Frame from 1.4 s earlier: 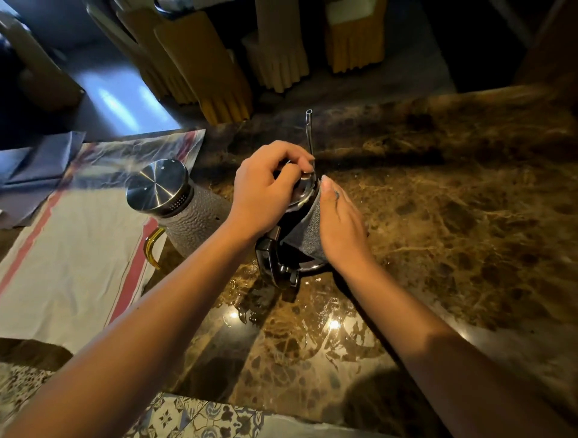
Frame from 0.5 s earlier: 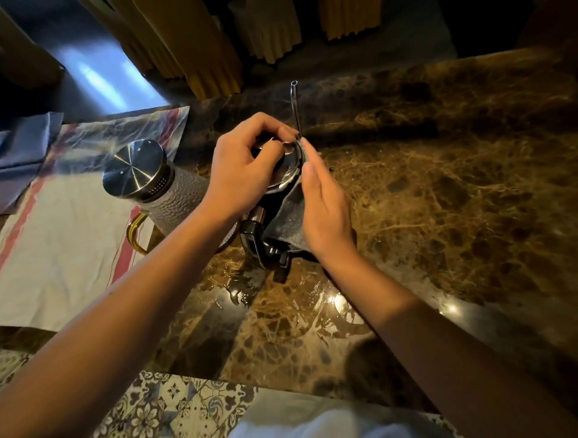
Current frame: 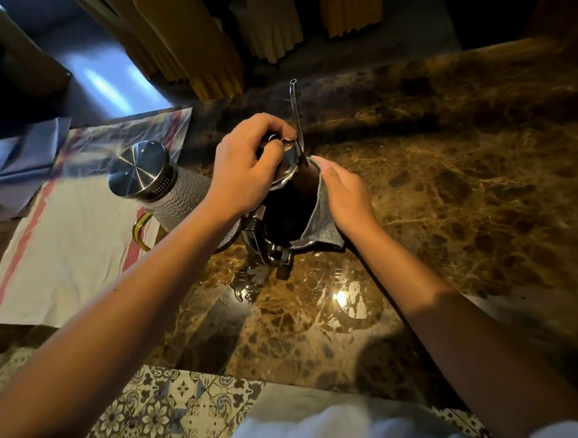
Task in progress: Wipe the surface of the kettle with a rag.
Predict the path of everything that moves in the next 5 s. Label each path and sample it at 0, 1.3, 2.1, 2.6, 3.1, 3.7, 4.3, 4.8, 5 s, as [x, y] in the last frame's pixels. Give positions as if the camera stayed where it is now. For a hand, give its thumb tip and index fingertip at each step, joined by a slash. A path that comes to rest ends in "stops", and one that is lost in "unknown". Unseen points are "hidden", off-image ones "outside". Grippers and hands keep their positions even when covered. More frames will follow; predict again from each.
black gooseneck kettle: [284, 204] [309, 203] [311, 187] [312, 188] [309, 188] [324, 194] stops
small gray rag: [321, 217] [387, 201] [382, 230] [362, 217] [332, 196] [389, 171] [370, 234] [398, 253] [411, 173]
left hand: [274, 140]/[287, 135] [330, 172]/[335, 117] [329, 155]/[311, 114] [323, 146]/[318, 118] [313, 142]/[317, 120] [352, 165]/[336, 124] [349, 184]/[331, 134] [331, 144]/[321, 126] [327, 146]/[321, 128]
right hand: [323, 162]/[308, 158] [364, 141]/[355, 151] [392, 225]/[391, 213] [362, 204]/[366, 202] [336, 176]/[341, 153] [412, 170]/[393, 145] [385, 226]/[368, 225] [402, 208]/[396, 206] [439, 135]/[434, 140]

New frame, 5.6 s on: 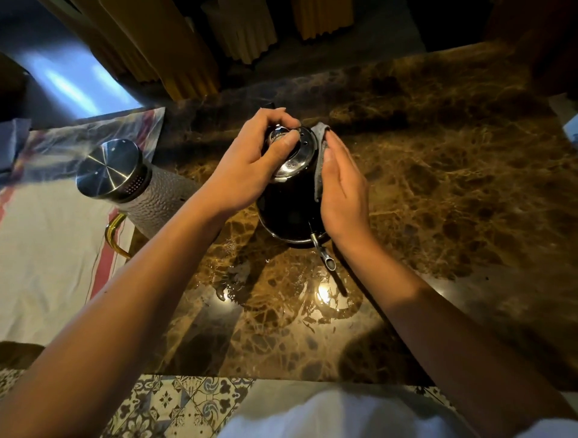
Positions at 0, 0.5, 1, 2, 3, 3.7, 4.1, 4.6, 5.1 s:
small gray rag: [319, 163] [329, 174] [338, 216] [343, 225] [337, 229] [337, 208] [341, 221] [340, 187] [328, 233]
left hand: [295, 134]/[294, 123] [293, 133]/[291, 121] [292, 134]/[291, 121] [292, 133]/[288, 124] [292, 134]/[290, 123] [292, 133]/[289, 123] [292, 133]/[290, 121] [293, 133]/[290, 121] [309, 141]/[288, 109]
right hand: [328, 155]/[324, 134] [328, 148]/[312, 152] [341, 207]/[342, 193] [346, 200]/[348, 199] [341, 222]/[343, 211] [332, 208]/[345, 201] [340, 219]/[352, 216] [343, 184]/[340, 164] [329, 220]/[314, 208]

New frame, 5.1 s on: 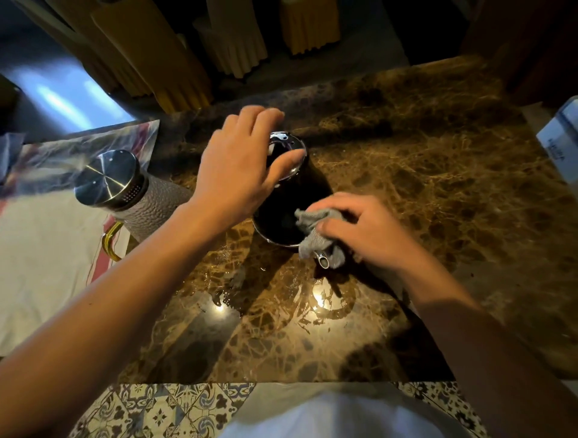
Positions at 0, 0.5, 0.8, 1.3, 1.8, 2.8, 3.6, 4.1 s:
black gooseneck kettle: [291, 194] [301, 194] [301, 195] [302, 203] stops
small gray rag: [320, 235] [266, 257] [260, 248] [349, 164] [338, 180] [336, 183] [348, 208] [341, 224]
left hand: [299, 148]/[279, 119] [310, 160]/[303, 132] [320, 178]/[312, 140] [314, 186]/[313, 137] [319, 181]/[305, 131] [315, 170]/[307, 137] [308, 196]/[311, 133] [321, 179]/[302, 135]
right hand: [320, 222]/[305, 211] [268, 261]/[255, 236] [263, 257]/[255, 230] [360, 169]/[360, 156] [341, 179]/[331, 168] [345, 179]/[330, 170] [350, 212]/[344, 192] [344, 196]/[343, 205]

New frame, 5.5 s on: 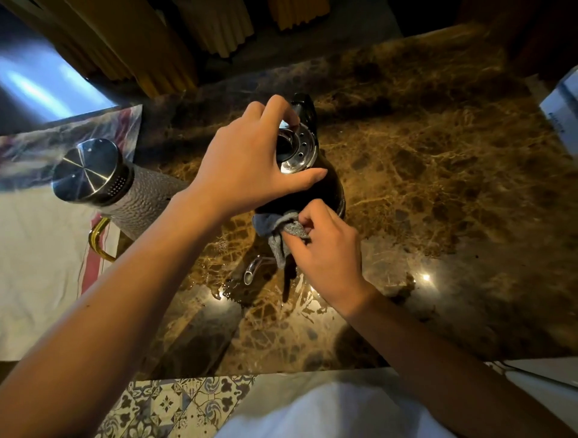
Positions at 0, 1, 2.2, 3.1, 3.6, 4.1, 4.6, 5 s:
black gooseneck kettle: [296, 188] [300, 190] [299, 187] [300, 187] [299, 187] [295, 181] [299, 191] [312, 196]
small gray rag: [281, 231] [333, 167] [349, 214] [348, 218] [351, 213] [289, 278] [349, 285] [410, 236]
left hand: [327, 168]/[293, 115] [327, 157]/[289, 113] [324, 157]/[287, 114] [323, 157]/[287, 112] [322, 160]/[288, 115] [306, 98]/[302, 98] [273, 111]/[291, 114] [256, 146]/[269, 137]
right hand: [289, 230]/[306, 230] [333, 172]/[334, 155] [354, 200]/[347, 185] [341, 209]/[351, 213] [341, 206]/[344, 202] [274, 273]/[251, 241] [332, 258]/[321, 254] [407, 204]/[395, 202]

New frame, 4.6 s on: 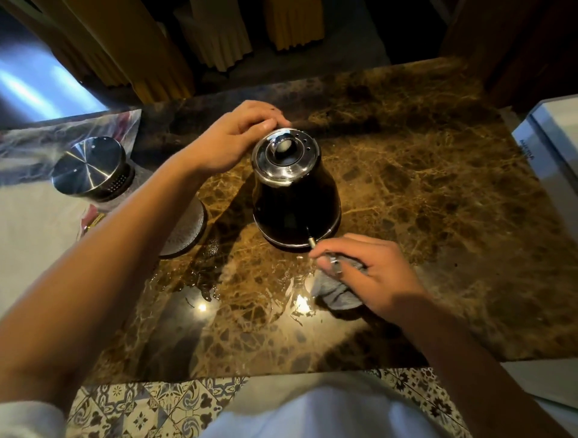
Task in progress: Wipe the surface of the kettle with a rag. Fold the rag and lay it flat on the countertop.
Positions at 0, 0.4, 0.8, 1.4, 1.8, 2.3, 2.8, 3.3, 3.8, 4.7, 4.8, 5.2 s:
black gooseneck kettle: [294, 195] [307, 201] [301, 209] [292, 210] [289, 203] [288, 202] [295, 225] stops
small gray rag: [338, 285] [395, 241] [374, 190] [318, 153] [321, 152] [325, 150] [332, 147] [303, 187] [289, 188] [263, 231] [250, 242] [255, 313]
left hand: [272, 121]/[289, 125] [255, 152]/[268, 145] [239, 208]/[248, 177] [261, 256]/[275, 220] [289, 247]/[300, 211] [294, 245]/[305, 210] [263, 186]/[260, 163] [271, 169]/[279, 157] [248, 138]/[263, 117] [257, 161]/[266, 135] [265, 188]/[276, 164] [257, 261]/[242, 248]
right hand: [323, 260]/[312, 255] [392, 212]/[382, 209] [375, 159]/[363, 164] [303, 130]/[297, 139] [279, 127]/[276, 138] [277, 128]/[273, 136] [325, 105]/[329, 101] [306, 183]/[301, 159] [317, 148]/[314, 167] [278, 214]/[261, 143] [268, 217]/[271, 190] [283, 274]/[298, 266]

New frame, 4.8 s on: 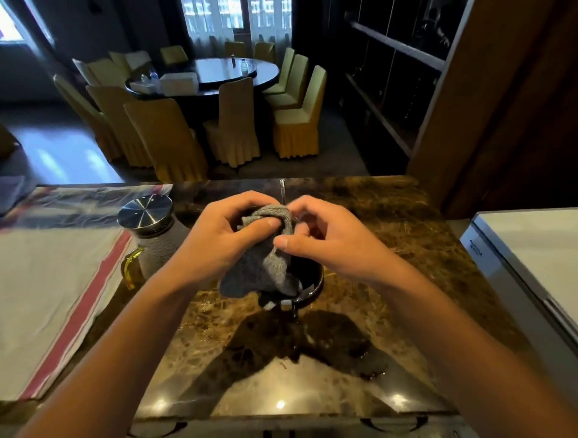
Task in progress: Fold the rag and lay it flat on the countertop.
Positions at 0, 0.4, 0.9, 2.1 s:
small gray rag: [264, 256] [261, 303] [364, 282] [428, 267]
left hand: [278, 222]/[285, 210] [270, 260]/[259, 256] [333, 251]/[348, 239] [389, 232]/[379, 225]
right hand: [276, 241]/[279, 228] [282, 279]/[292, 270] [404, 276]/[421, 276] [454, 232]/[446, 223]

